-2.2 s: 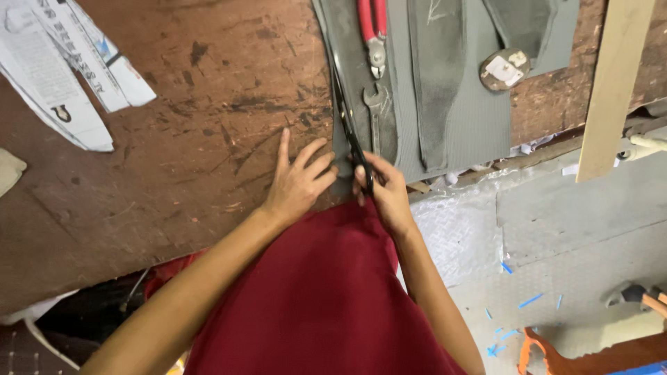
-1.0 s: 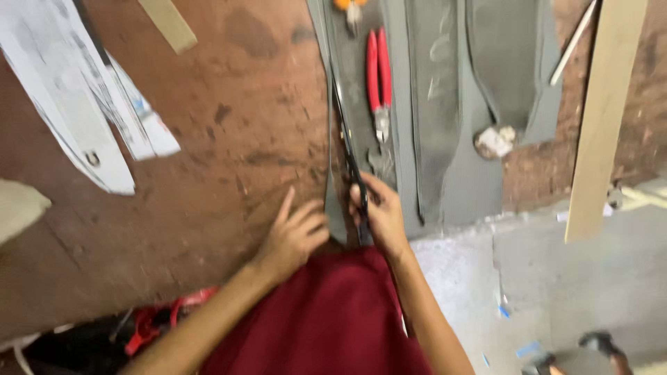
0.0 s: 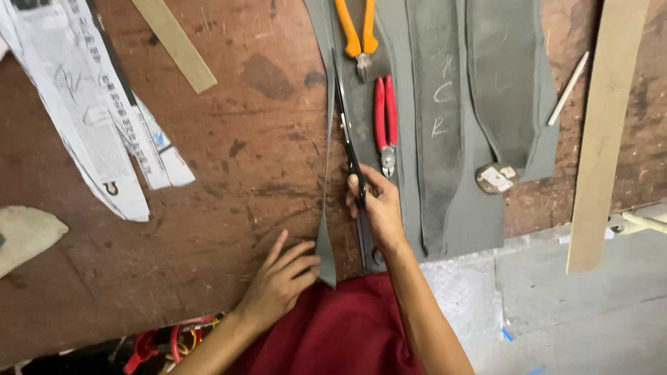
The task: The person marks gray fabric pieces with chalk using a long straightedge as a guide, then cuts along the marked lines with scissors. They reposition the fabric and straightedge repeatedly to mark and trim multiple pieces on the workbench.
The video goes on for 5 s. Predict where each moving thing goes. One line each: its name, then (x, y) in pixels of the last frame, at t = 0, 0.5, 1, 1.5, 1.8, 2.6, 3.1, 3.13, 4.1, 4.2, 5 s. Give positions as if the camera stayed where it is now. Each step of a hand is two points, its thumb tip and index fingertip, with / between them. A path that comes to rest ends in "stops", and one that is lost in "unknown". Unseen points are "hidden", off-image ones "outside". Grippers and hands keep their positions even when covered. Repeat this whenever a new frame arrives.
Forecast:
black tailor's scissors: (347, 135) (344, 127) (340, 104) (336, 78) (334, 63) (332, 52) (366, 177) (375, 184) (400, 301) (399, 303) (323, 300)
thin gray fabric offcut strip: (328, 151) (319, 157) (310, 156) (303, 147) (302, 143) (298, 141) (219, 112) (221, 115) (247, 127) stops
left hand: (303, 279)/(316, 274) (295, 282)/(305, 276) (289, 283)/(297, 277) (279, 286)/(288, 279) (278, 287)/(287, 281) (276, 282)/(283, 275) (143, 225)/(117, 214) (145, 221)/(112, 210) (364, 235)/(395, 226) (365, 236)/(393, 236) (368, 244)/(398, 235)
right hand: (350, 180)/(346, 169) (348, 172)/(344, 162) (342, 142)/(339, 134) (339, 118)/(335, 112) (337, 104)/(333, 100) (331, 91)/(329, 88) (375, 222)/(369, 215) (381, 232)/(375, 225) (398, 347)/(386, 332) (396, 345)/(384, 331) (300, 335)/(291, 317)

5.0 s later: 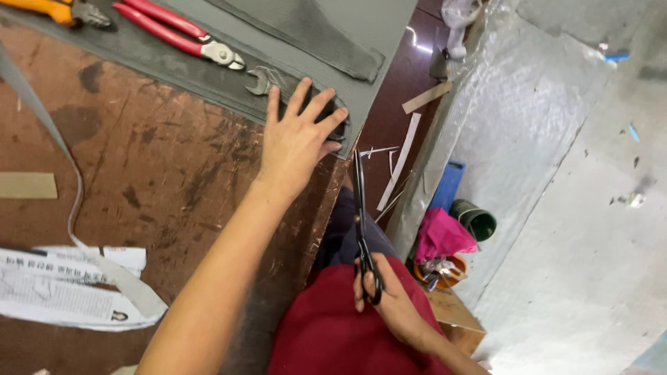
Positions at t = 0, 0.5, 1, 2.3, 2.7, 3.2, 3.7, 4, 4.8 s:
black tailor's scissors: (362, 227) (342, 231) (332, 232) (333, 218) (335, 210) (340, 205) (345, 201) (348, 200) (357, 193)
right hand: (368, 271)/(355, 266) (342, 279)/(332, 269) (326, 270)/(316, 258) (318, 260)/(317, 245) (319, 257)/(319, 243) (325, 251)/(323, 239) (331, 251)/(330, 238) (338, 250)/(336, 237) (354, 244)/(349, 231)

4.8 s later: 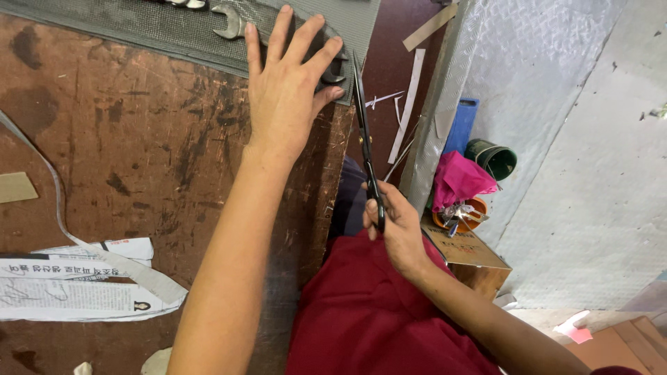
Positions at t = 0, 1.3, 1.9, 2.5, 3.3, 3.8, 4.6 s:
black tailor's scissors: (366, 144) (386, 123) (394, 111) (398, 92) (401, 70) (397, 62) (383, 45)
left hand: (336, 95)/(337, 42) (336, 95)/(336, 42) (337, 96)/(329, 37) (339, 101)/(331, 41) (341, 105)/(328, 44) (347, 108)/(323, 42) (351, 111)/(324, 46)
right hand: (370, 200)/(363, 187) (405, 179)/(395, 167) (421, 163)/(409, 151) (438, 141)/(423, 132) (449, 110)/(432, 104) (450, 95)/(434, 93) (439, 72)/(422, 70)

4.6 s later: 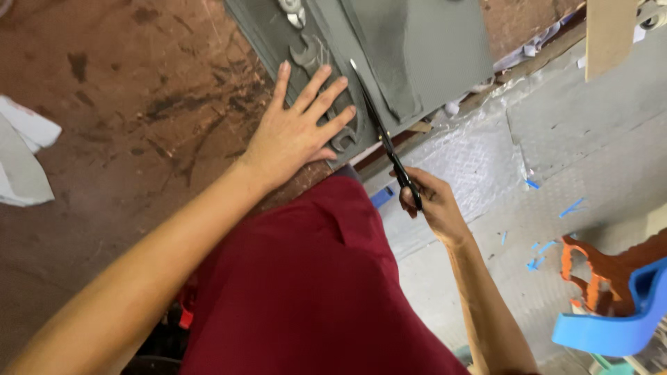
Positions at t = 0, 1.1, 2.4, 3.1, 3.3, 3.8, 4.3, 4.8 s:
black tailor's scissors: (385, 139) (374, 107) (355, 67) (354, 65) (349, 55) (343, 33) (338, 25) outside
left hand: (332, 163)/(353, 110) (334, 165)/(354, 115) (339, 163)/(353, 124) outside outside outside outside outside
right hand: (400, 188)/(392, 175) (396, 159)/(386, 146) (380, 126)/(370, 113) (374, 122)/(366, 108) (370, 112)/(361, 101) (363, 94)/(355, 84) (356, 84)/(349, 73) (355, 54)/(346, 45)

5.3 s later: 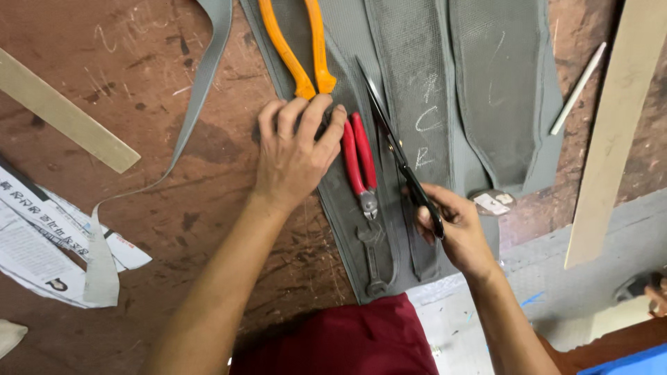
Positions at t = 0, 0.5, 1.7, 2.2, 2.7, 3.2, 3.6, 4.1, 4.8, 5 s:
black tailor's scissors: (398, 151) (401, 150) (397, 119) (390, 117) (380, 107) (362, 86) (357, 80) (374, 68) outside outside
left hand: (337, 133)/(339, 109) (267, 42)/outside (262, 17)/outside (263, 16)/outside (264, 16)/outside (266, 14)/outside (271, 21)/outside (272, 29)/outside (265, 57)/(234, 6) (267, 56)/(234, 6)
right hand: (416, 211)/(406, 192) (427, 211)/(417, 190) (429, 184)/(422, 161) (416, 180)/(407, 160) (401, 171)/(393, 152) (383, 157)/(374, 142) (375, 146)/(364, 133) (411, 134)/(396, 122) outside outside

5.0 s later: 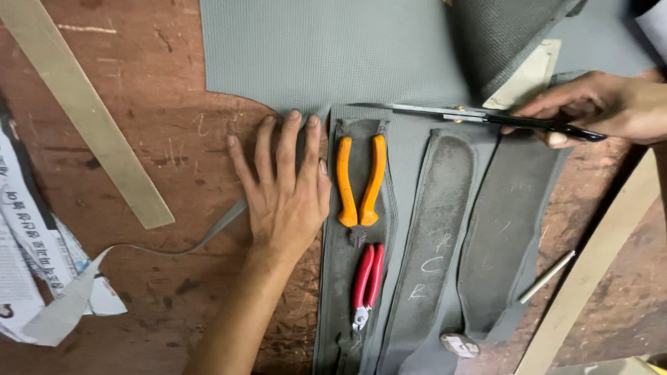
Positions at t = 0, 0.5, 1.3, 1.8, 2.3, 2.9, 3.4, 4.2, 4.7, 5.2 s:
black tailor's scissors: (469, 115) (459, 115) (428, 111) (391, 110) (427, 145) (373, 196) (373, 209) (361, 189) (453, 234) (446, 311)
thin gray fabric offcut strip: (177, 252) (177, 252) (177, 252) (177, 252) (177, 252) (178, 251) (177, 253) (181, 250) (162, 287) (21, 313)
left hand: (322, 163)/(314, 120) (326, 165)/(314, 123) (334, 166)/(321, 125) (334, 163)/(323, 123) (314, 148)/(310, 123) (304, 134)/(306, 117) (305, 133)/(307, 118) (304, 138)/(306, 122) (254, 217)/(255, 202) (45, 369)/(33, 367)
right hand: (549, 147)/(514, 126) (544, 146)/(512, 121) (510, 143)/(476, 115) (462, 142)/(438, 115) (485, 218)/(461, 197) (399, 266)/(374, 243) (398, 273)/(375, 252) (376, 245)/(358, 227) (449, 294)/(429, 270) (438, 353)/(424, 330)

